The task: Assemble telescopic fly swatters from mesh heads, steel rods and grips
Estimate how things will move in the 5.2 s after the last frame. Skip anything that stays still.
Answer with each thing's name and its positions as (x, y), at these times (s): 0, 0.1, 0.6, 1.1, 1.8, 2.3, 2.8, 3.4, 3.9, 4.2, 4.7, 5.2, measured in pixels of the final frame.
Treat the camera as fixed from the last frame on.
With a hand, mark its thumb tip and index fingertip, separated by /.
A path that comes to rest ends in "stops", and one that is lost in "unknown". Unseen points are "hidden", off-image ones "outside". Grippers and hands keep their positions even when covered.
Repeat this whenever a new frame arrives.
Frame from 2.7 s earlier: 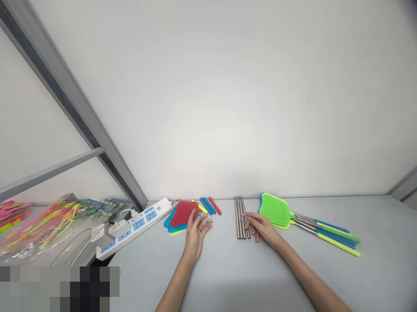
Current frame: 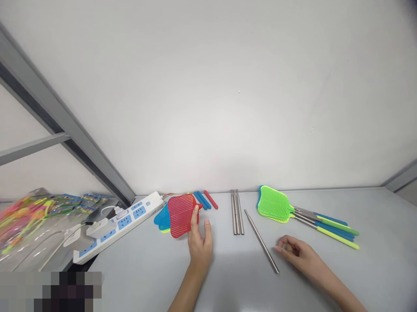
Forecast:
red mesh swatter head: (182, 215) (181, 215) (185, 214) (185, 214) (184, 216) (189, 217) (199, 213) stops
telescopic steel rod: (262, 243) (262, 243) (261, 238) (269, 239) (283, 221) (256, 214) (250, 217) (251, 224) (251, 221) stops
left hand: (207, 220)/(196, 206) (208, 221)/(196, 206) (208, 220)/(198, 205) (209, 220)/(198, 204) (210, 224)/(203, 207) (214, 228)/(205, 208) (220, 231)/(214, 210) (221, 232)/(217, 211) (221, 234)/(220, 214) stops
right hand: (278, 247)/(280, 253) (282, 253)/(283, 256) (278, 259)/(271, 244) (290, 255)/(287, 250) (305, 235)/(300, 239) (275, 225)/(272, 225) (273, 224)/(266, 222) stops

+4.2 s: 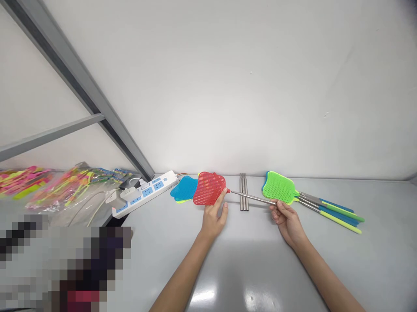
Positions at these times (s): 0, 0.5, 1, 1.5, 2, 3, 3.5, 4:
left hand: (226, 205)/(225, 189) (226, 205)/(225, 190) (225, 205)/(225, 190) (225, 206)/(226, 192) (223, 206)/(223, 190) (223, 208)/(225, 195) (224, 209)/(226, 195) (202, 198)/(190, 186)
right hand: (278, 202)/(273, 201) (277, 201)/(272, 200) (277, 201)/(271, 200) (276, 202)/(270, 200) (275, 201)/(269, 201) (274, 201)/(269, 206) (278, 201)/(275, 216) (282, 200)/(281, 216)

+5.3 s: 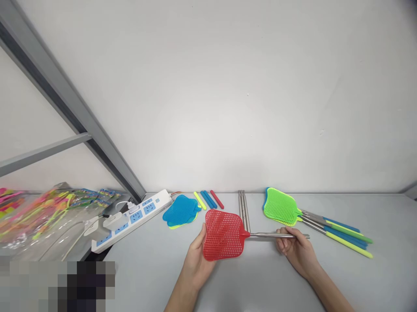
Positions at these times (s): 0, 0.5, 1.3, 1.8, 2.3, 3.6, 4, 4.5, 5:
red mesh swatter head: (224, 235) (225, 237) (225, 234) (225, 239) (226, 243) (228, 243) (229, 239) stops
left hand: (208, 226)/(216, 220) (209, 230)/(215, 227) (211, 229)/(213, 235) (213, 233)/(214, 235) (212, 238)/(213, 243) (214, 235)/(218, 244) (212, 231)/(222, 231) stops

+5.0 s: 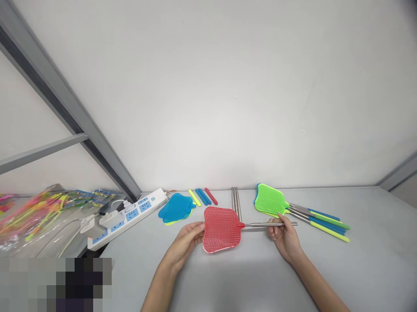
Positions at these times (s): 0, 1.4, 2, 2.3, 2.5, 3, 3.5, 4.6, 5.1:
red mesh swatter head: (222, 230) (220, 229) (224, 230) (224, 229) (224, 228) (222, 228) (227, 230) (226, 228) (225, 242)
left hand: (205, 225)/(213, 226) (205, 223)/(214, 227) (208, 225)/(214, 226) (208, 225)/(215, 225) (208, 225)/(215, 224) (207, 224)/(215, 223) (211, 226)/(215, 234) (210, 224)/(216, 227) (213, 225)/(217, 235)

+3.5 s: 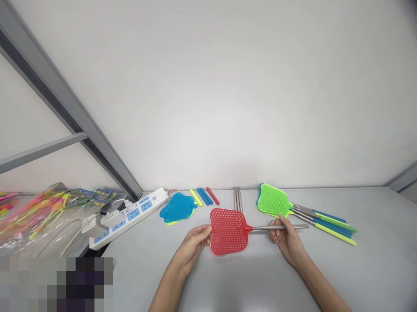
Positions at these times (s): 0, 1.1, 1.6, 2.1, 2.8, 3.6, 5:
red mesh swatter head: (229, 231) (228, 229) (227, 243) (227, 242) (224, 243) (227, 256) (226, 250)
telescopic steel rod: (280, 227) (279, 227) (277, 229) (277, 229) (275, 230) stops
left hand: (213, 228)/(217, 236) (211, 225)/(218, 228) (215, 226)/(219, 236) (218, 227)/(226, 228) (219, 228)/(225, 226) (219, 229)/(220, 231) (212, 223)/(216, 224)
right hand: (279, 216)/(280, 234) (277, 217)/(279, 235) (275, 217)/(277, 238) (276, 218)/(278, 239) (273, 221)/(276, 241) stops

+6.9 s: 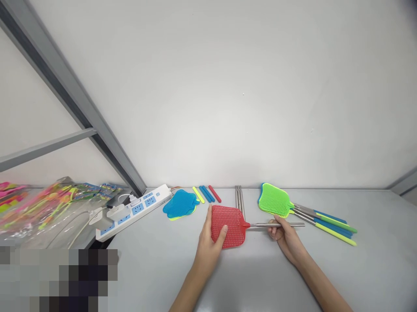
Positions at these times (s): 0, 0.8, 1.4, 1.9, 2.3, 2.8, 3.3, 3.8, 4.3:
red mesh swatter head: (228, 227) (223, 231) (223, 233) (224, 233) (221, 230) (222, 235) (223, 236) stops
telescopic steel rod: (276, 224) (272, 230) (272, 230) (273, 230) (272, 230) (274, 235) (276, 238) stops
left hand: (224, 227)/(211, 206) (218, 225)/(204, 211) (221, 228)/(206, 213) (221, 228)/(209, 214) (217, 221)/(207, 210) (221, 225)/(228, 227) (222, 226)/(228, 228) (223, 226)/(228, 226) (225, 229)/(232, 228)
right hand: (275, 216)/(276, 232) (268, 222)/(264, 241) (267, 223)/(263, 243) (268, 220)/(259, 243) (265, 221)/(257, 239) (265, 228)/(262, 243) (266, 230)/(257, 241) (266, 230)/(253, 231) (262, 231)/(251, 234)

